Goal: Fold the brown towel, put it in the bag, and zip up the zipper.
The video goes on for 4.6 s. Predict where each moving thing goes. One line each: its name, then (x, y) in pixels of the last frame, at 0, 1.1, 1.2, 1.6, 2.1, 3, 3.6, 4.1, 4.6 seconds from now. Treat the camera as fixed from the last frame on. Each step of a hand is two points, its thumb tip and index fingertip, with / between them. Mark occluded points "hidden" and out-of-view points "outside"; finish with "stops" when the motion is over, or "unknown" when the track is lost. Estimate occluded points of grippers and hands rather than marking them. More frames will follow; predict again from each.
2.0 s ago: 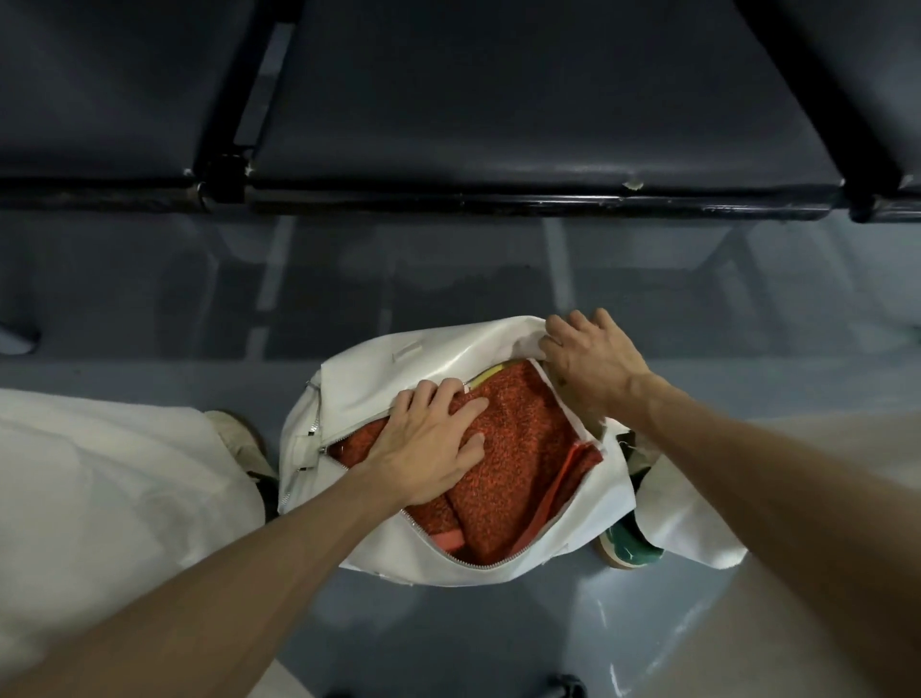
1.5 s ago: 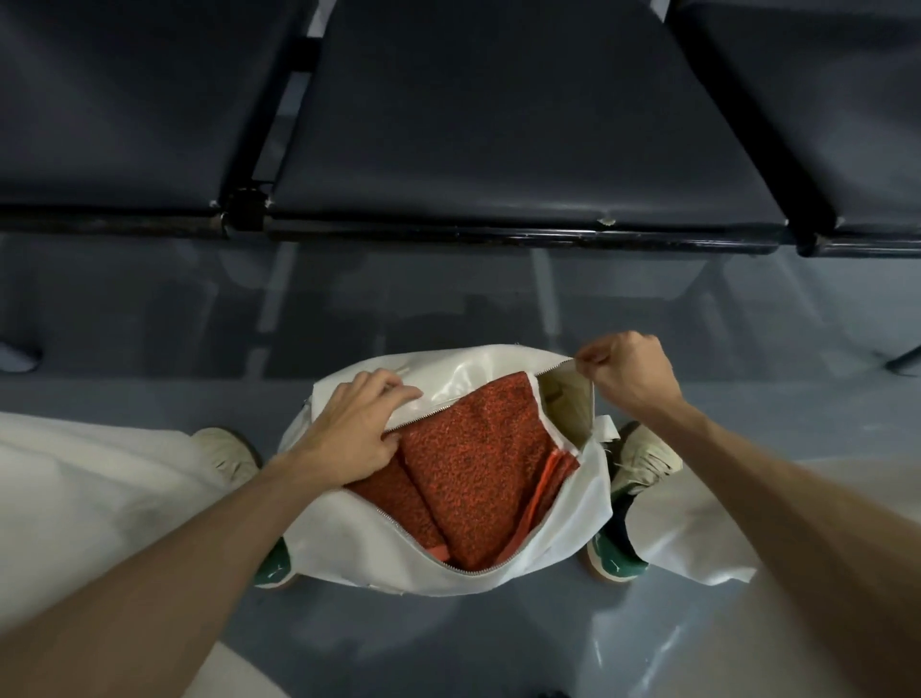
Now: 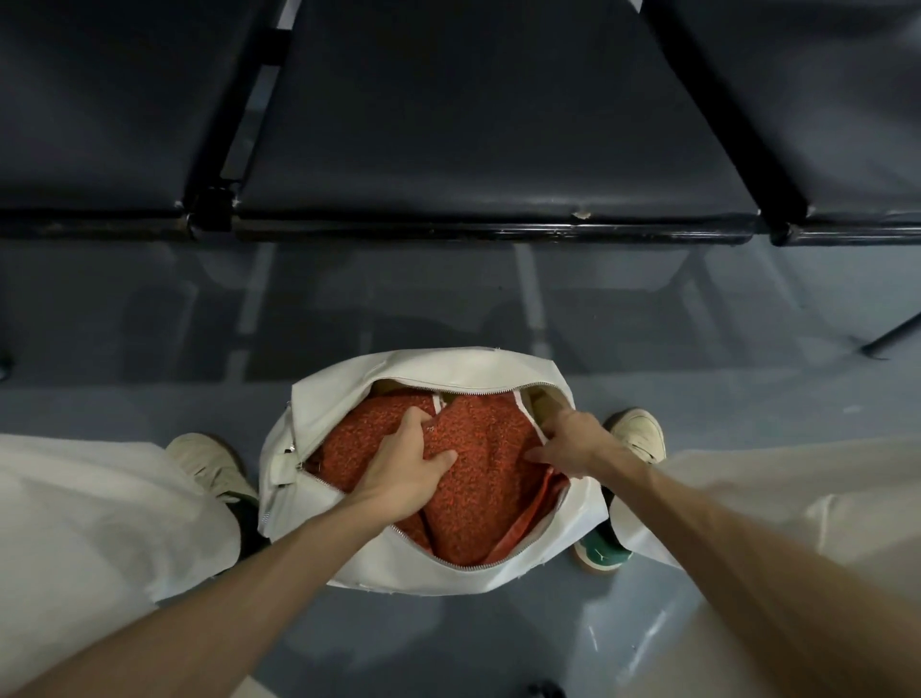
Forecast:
reddish-brown towel: (463, 472) (444, 458) (445, 457) (439, 464) (433, 465) (417, 469) (460, 444) (423, 471) (441, 471)
left hand: (455, 446)/(439, 426) (397, 407)/(410, 403) (394, 409)/(409, 406) (398, 404)/(417, 373) (400, 369)/(419, 357) (322, 408)/(330, 411) (302, 431)/(308, 417) (363, 481)/(369, 470) (396, 475)/(435, 447)
right hand: (524, 451)/(546, 455) (490, 460)/(487, 404) (493, 460)/(492, 405) (470, 462)/(467, 398) (454, 483)/(447, 400) (424, 449)/(423, 424) (379, 473)/(347, 433) (440, 479)/(425, 439) (443, 441)/(456, 434)

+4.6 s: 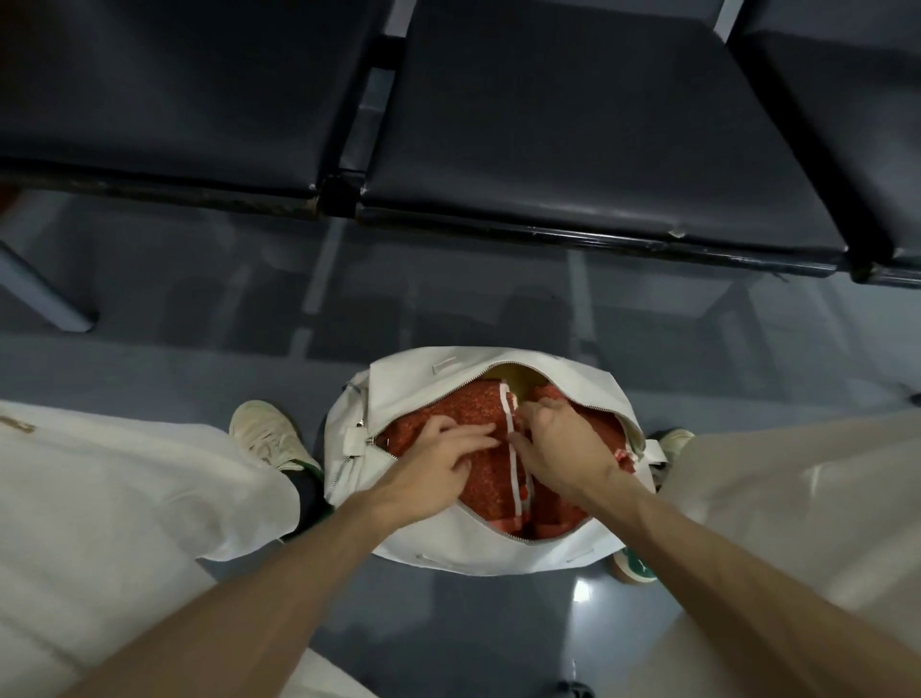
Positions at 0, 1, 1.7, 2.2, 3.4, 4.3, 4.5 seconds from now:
reddish-brown towel: (504, 461) (484, 454) (507, 454) (506, 436) (507, 444) (523, 445) (534, 440)
left hand: (464, 458)/(502, 437) (382, 414)/(391, 392) (473, 454)/(486, 419) (572, 473)/(582, 468) (572, 488)/(614, 495) (476, 418)/(455, 365) (494, 411)/(478, 358)
right hand: (512, 432)/(521, 427) (459, 425)/(495, 408) (507, 453)/(497, 407) (657, 439)/(614, 451) (675, 478)/(657, 470) (540, 376)/(530, 370) (558, 345)/(548, 337)

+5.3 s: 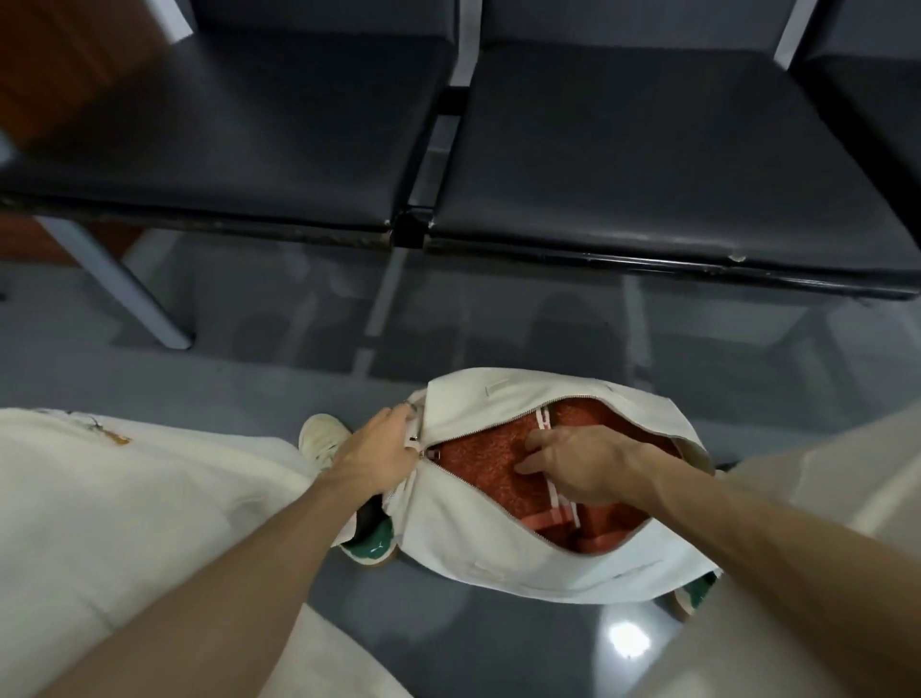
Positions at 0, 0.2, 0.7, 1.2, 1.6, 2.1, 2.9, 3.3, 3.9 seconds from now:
reddish-brown towel: (544, 482) (557, 466) (557, 466) (557, 466) (557, 466) (557, 466) (557, 466) (557, 466) hidden
white zippered bag: (547, 484) (544, 488) (538, 477) (518, 472) (518, 475) (517, 472) (538, 492) (541, 482) (571, 460)
left hand: (408, 447)/(411, 415) (407, 455)/(400, 458) (394, 441)/(402, 444) (396, 437)/(401, 443) (398, 430)/(411, 436) (403, 441)/(411, 436) (389, 429)/(405, 427) (478, 456)/(477, 439) (461, 432)/(474, 407)
right hand: (551, 470)/(508, 463) (512, 447)/(508, 457) (421, 447)/(427, 447) (410, 439)/(420, 438) (471, 472)/(444, 442) (447, 458)/(431, 440) (500, 457)/(510, 453) (504, 421)/(519, 415) (649, 401)/(654, 422)

